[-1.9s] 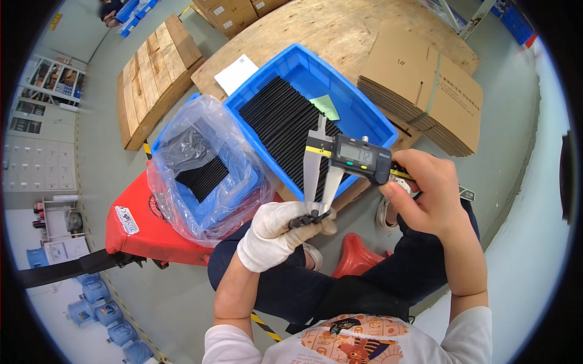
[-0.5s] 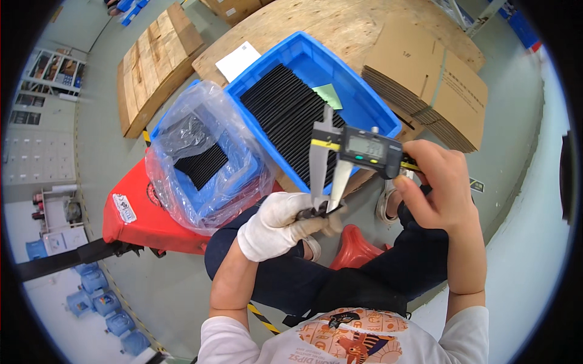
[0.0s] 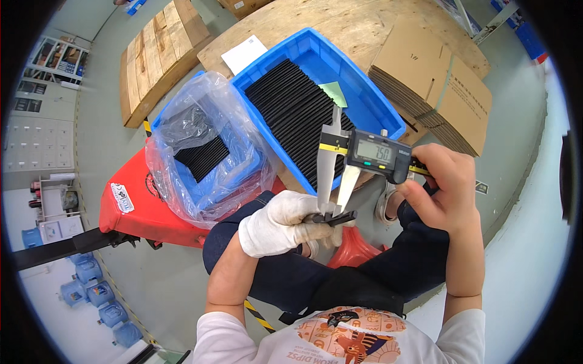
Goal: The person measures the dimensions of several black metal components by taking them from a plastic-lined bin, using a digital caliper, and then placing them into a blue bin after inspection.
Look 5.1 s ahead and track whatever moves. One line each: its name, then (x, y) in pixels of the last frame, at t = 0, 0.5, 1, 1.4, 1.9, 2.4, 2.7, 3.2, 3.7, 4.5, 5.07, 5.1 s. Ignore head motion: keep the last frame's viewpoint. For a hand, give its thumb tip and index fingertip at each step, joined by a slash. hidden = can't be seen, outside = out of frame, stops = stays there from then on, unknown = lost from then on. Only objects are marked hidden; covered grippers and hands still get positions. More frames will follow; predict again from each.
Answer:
digital caliper: (373, 155) (368, 162) (375, 144) (366, 148) (358, 153) (416, 83) (427, 90) (430, 90) (427, 93) (434, 94) (412, 96) (410, 95)
bunch of black rods: (330, 218) (333, 226) (327, 207) (324, 192) (321, 200) (275, 129) (284, 89) hidden hidden hidden hidden hidden
left hand: (330, 239)/(341, 223) (330, 244)/(339, 230) (334, 224)/(345, 205) (335, 207)/(341, 195) (333, 213)/(339, 199) (293, 118)/(293, 115) (294, 94)/(294, 93) (294, 104)/(291, 99) (294, 91)/(290, 91) (211, 167)/(211, 163) (226, 168)/(222, 162) (227, 168)/(223, 162)
right hand: (398, 186)/(413, 165) (396, 189)/(416, 173) (399, 181)/(413, 166) (393, 179)/(409, 161) (388, 183)/(414, 173) (438, 125)/(443, 124) (451, 130)/(453, 129) (454, 131)/(457, 134) (451, 131)/(455, 130) (451, 118)/(449, 116) (426, 108)/(431, 110) (425, 109)/(429, 110)

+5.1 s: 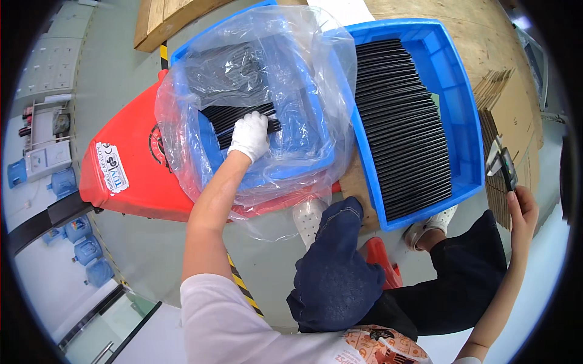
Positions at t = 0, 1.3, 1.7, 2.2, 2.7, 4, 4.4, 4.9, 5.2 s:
digital caliper: (507, 167) (501, 179) (498, 181) (512, 194) (516, 256) (495, 250) (494, 255) (487, 264) (487, 262)
bunch of black rods: (265, 125) (287, 134) (291, 131) (282, 138) (441, 287) (428, 279) (429, 284) (425, 295) (425, 294)
left hand: (263, 134)/(260, 125) (288, 125)/(290, 117) (292, 123)/(294, 116) (293, 131)/(295, 117) (446, 282)/(467, 277) (432, 273)/(448, 267) (429, 287)/(446, 277) (425, 299)/(443, 289) (427, 297)/(431, 293)
right hand: (513, 193)/(512, 191) (505, 209)/(507, 207) (502, 210)/(505, 207) (508, 229)/(516, 216) (501, 285)/(519, 270) (489, 281)/(504, 273) (491, 283)/(503, 274) (485, 291)/(499, 282) (484, 289)/(499, 282)

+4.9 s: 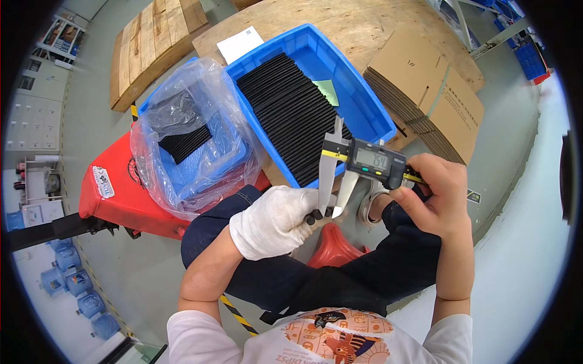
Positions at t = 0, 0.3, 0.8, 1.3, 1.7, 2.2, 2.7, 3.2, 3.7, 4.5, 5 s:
digital caliper: (372, 163) (371, 162) (360, 164) (363, 175) (360, 181) (351, 189) (366, 148) (364, 151) (358, 148) (398, 82) (327, 134)
bunch of black rods: (320, 215) (322, 216) (313, 219) (325, 240) (327, 246) (323, 252) (316, 192) (323, 199) (315, 195) (304, 122) (297, 221)
left hand: (325, 221)/(339, 206) (326, 218)/(330, 215) (307, 225)/(335, 210) (330, 255)/(337, 250) (330, 262)/(341, 253) (328, 263)/(337, 259) (329, 203)/(334, 192) (325, 210)/(333, 203) (328, 205)/(333, 195) (231, 112)/(261, 102) (326, 213)/(336, 207)
right hand: (393, 191)/(412, 178) (391, 190)/(413, 179) (389, 191)/(405, 173) (387, 202)/(402, 183) (384, 207)/(402, 188) (383, 210)/(403, 191) (386, 184)/(403, 167) (384, 184)/(406, 170) (383, 178)/(399, 166) (359, 102)/(356, 106) (318, 176)/(318, 175)

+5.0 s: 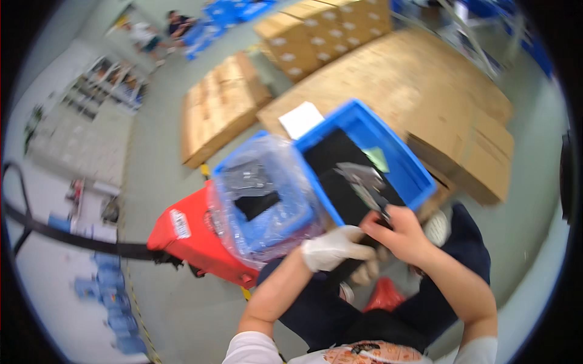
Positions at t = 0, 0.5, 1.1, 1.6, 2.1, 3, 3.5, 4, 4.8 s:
digital caliper: (372, 196) (391, 169) (383, 189) (388, 185) (381, 192) (386, 191) (390, 196) (390, 198) (386, 205)
bunch of black rods: (351, 261) (336, 217) (340, 226) (333, 231) (332, 236) (345, 240) (345, 244) (348, 244) (353, 251)
left hand: (372, 254)/(381, 251) (347, 226)/(353, 216) (350, 230)/(349, 215) (343, 231)/(340, 216) (341, 236)/(338, 218) (355, 244)/(362, 228) (359, 250)/(364, 237) (358, 251)/(364, 240) (361, 261)/(370, 256)
right hand: (366, 226)/(366, 226) (406, 195)/(409, 180) (399, 214)/(408, 205) (402, 214)/(416, 202) (399, 218)/(415, 207) (406, 217)/(419, 203) (410, 219)/(425, 206) (412, 219)/(435, 209) (407, 225)/(425, 212)

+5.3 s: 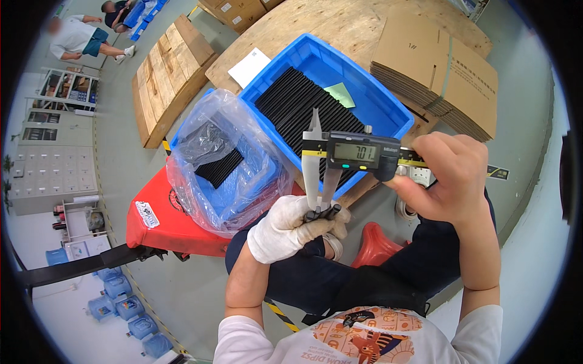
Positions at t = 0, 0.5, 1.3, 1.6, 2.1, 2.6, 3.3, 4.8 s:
digital caliper: (357, 154) (357, 152) (338, 186) (338, 177) (412, 60) (419, 55) (414, 61) (416, 85)
bunch of black rods: (322, 214) (324, 228) (327, 258) (320, 251) (280, 169) (335, 144) (339, 145) hidden
left hand: (332, 226)/(342, 216) (331, 242)/(342, 237) (323, 279)/(334, 276) (321, 268)/(332, 267) (271, 137)/(273, 137) (347, 148)/(347, 144) (346, 142)/(340, 134) (239, 174)/(236, 166)
right hand: (393, 178)/(424, 160) (391, 182)/(407, 161) (376, 205)/(405, 185) (381, 194)/(405, 175) (434, 97)/(435, 99) (443, 97)/(444, 105) (437, 102)/(438, 107) (428, 102)/(433, 99)

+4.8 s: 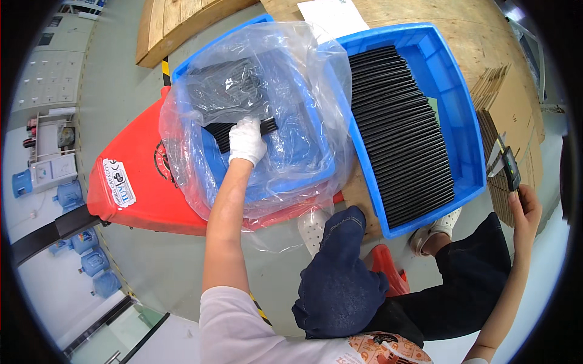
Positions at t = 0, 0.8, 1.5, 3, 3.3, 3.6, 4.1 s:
digital caliper: (510, 169) (502, 170) (506, 188) (501, 233) (495, 235) (502, 242) (499, 241)
bunch of black rods: (261, 128) (260, 132) (264, 138) (442, 269) (431, 269) (436, 264) (436, 265)
left hand: (257, 138)/(256, 126) (264, 135)/(264, 129) (261, 125)/(262, 118) (433, 263)/(464, 246) (433, 257)/(457, 246) (438, 255)/(462, 242) (443, 254)/(457, 244)
right hand: (512, 195)/(513, 190) (507, 199)/(509, 195) (506, 223)/(516, 212) (489, 269)/(503, 260) (485, 271)/(502, 262) (491, 274)/(510, 265) (488, 274)/(505, 273)

